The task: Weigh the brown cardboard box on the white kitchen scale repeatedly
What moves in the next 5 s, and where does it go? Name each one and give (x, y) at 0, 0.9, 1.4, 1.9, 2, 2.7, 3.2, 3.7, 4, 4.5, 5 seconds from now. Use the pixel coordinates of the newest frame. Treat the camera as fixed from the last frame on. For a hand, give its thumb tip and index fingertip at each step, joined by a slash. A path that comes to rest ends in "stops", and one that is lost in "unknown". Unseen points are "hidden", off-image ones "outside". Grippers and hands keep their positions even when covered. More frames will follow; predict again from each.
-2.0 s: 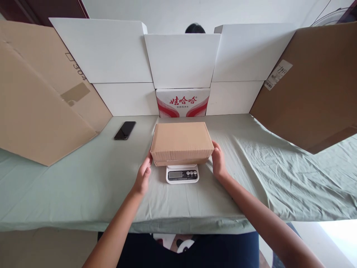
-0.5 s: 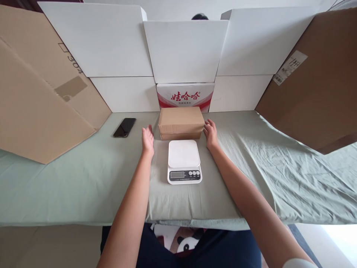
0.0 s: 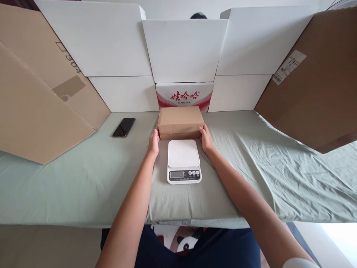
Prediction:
small brown cardboard box: (181, 123) (181, 121) (182, 121) (186, 141) stops
left hand: (154, 127)/(162, 125) (159, 129)/(163, 127) (157, 140)/(160, 128) (156, 165)/(159, 147) (156, 164)/(159, 147) (155, 165)/(159, 148) (150, 163)/(154, 145) (149, 162)/(156, 145) (150, 161)/(157, 145) (151, 162)/(158, 146) (152, 163)/(158, 148)
right hand: (199, 128)/(197, 121) (197, 129)/(198, 119) (201, 137)/(207, 120) (208, 158)/(211, 141) (208, 158)/(210, 140) (207, 158)/(209, 141) (220, 150)/(220, 139) (221, 148)/(215, 140) (220, 148)/(212, 141) (220, 147)/(212, 140) (213, 154)/(209, 141)

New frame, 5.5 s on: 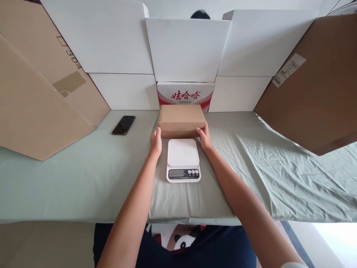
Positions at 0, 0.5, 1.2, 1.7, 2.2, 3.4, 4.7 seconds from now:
small brown cardboard box: (182, 121) (184, 121) (183, 121) (184, 118) (186, 126) (187, 139) (186, 139)
left hand: (158, 126)/(165, 126) (159, 126)/(165, 124) (156, 125)/(161, 122) (158, 127)/(165, 122) (155, 150)/(161, 134) (148, 165)/(153, 145) (149, 164)/(155, 145)

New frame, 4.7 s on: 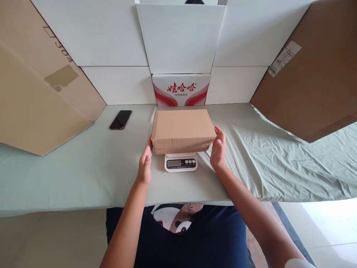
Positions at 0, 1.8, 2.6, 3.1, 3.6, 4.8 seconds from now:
small brown cardboard box: (183, 131) (179, 115) (180, 114) (183, 109) (186, 126) (182, 132)
left hand: (147, 155)/(153, 138) (157, 121)/(161, 116) (155, 122)/(160, 118) (164, 124)/(165, 115) (160, 157)/(158, 136) (129, 157)/(134, 138)
right hand: (218, 139)/(214, 128) (195, 121)/(195, 110) (194, 123)/(194, 116) (194, 124)/(199, 115) (202, 150)/(207, 133) (250, 135)/(243, 131)

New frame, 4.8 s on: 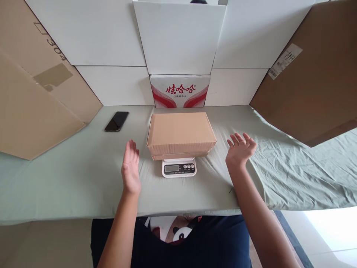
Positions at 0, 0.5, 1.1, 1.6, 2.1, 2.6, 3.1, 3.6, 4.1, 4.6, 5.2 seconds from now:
small brown cardboard box: (181, 136) (182, 135) (179, 113) (179, 116) (179, 116) (178, 116) (179, 112) (181, 133) stops
left hand: (123, 163)/(129, 142) (140, 162)/(148, 143) (154, 119)/(159, 115) (142, 120)/(144, 116) (149, 120)/(154, 118) (155, 121)/(160, 119) (157, 125)/(159, 119) (146, 162)/(154, 148) (147, 159)/(153, 145) (141, 159)/(142, 140) (139, 155)/(142, 137)
right hand: (251, 139)/(244, 135) (211, 149)/(214, 133) (191, 121)/(201, 107) (196, 120)/(206, 112) (198, 123)/(199, 115) (195, 124)/(192, 120) (197, 124)/(202, 109) (204, 153)/(211, 132) (204, 150)/(207, 131) (214, 145)/(215, 129) (218, 137)/(213, 128)

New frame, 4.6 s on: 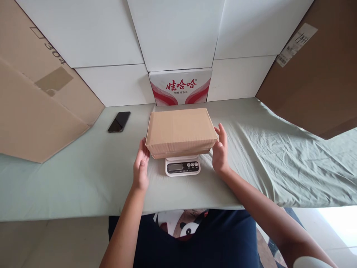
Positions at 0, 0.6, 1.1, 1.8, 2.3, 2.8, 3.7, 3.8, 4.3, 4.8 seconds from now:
small brown cardboard box: (181, 132) (181, 132) (181, 132) (182, 112) (178, 115) (179, 115) (177, 110) (177, 109) (188, 127) (183, 133)
left hand: (143, 160)/(143, 140) (141, 156)/(143, 137) (141, 155)/(144, 136) (150, 137)/(156, 127) unknown
right hand: (217, 142)/(218, 125) (222, 134)/(217, 125) (221, 133)/(213, 126) (206, 127)/(211, 107) (193, 120)/(196, 110) (193, 119)/(196, 110) (191, 123)/(201, 103) (192, 126)/(204, 104) (207, 152)/(216, 130) (204, 152)/(211, 129)

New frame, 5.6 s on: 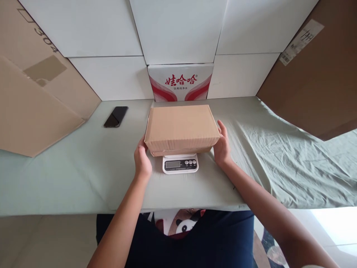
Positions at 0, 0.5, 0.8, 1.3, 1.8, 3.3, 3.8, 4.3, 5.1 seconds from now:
small brown cardboard box: (182, 130) (183, 131) (181, 121) (176, 111) (178, 112) (179, 111) (180, 111) (179, 104) (182, 126)
left hand: (139, 142)/(151, 134) (142, 148)/(156, 135) (147, 136)/(152, 123) (149, 116)/(156, 115) (150, 115)/(159, 116) (152, 116)/(158, 116) (153, 116)/(161, 116) (152, 121)/(157, 115) (151, 162)/(153, 137)
right hand: (218, 134)/(217, 122) (217, 140)/(211, 126) (206, 133)/(207, 118) (194, 119)/(195, 107) (199, 118)/(199, 107) (199, 117)/(197, 107) (197, 119)/(197, 113) (193, 121)/(200, 106) (205, 152)/(207, 133)

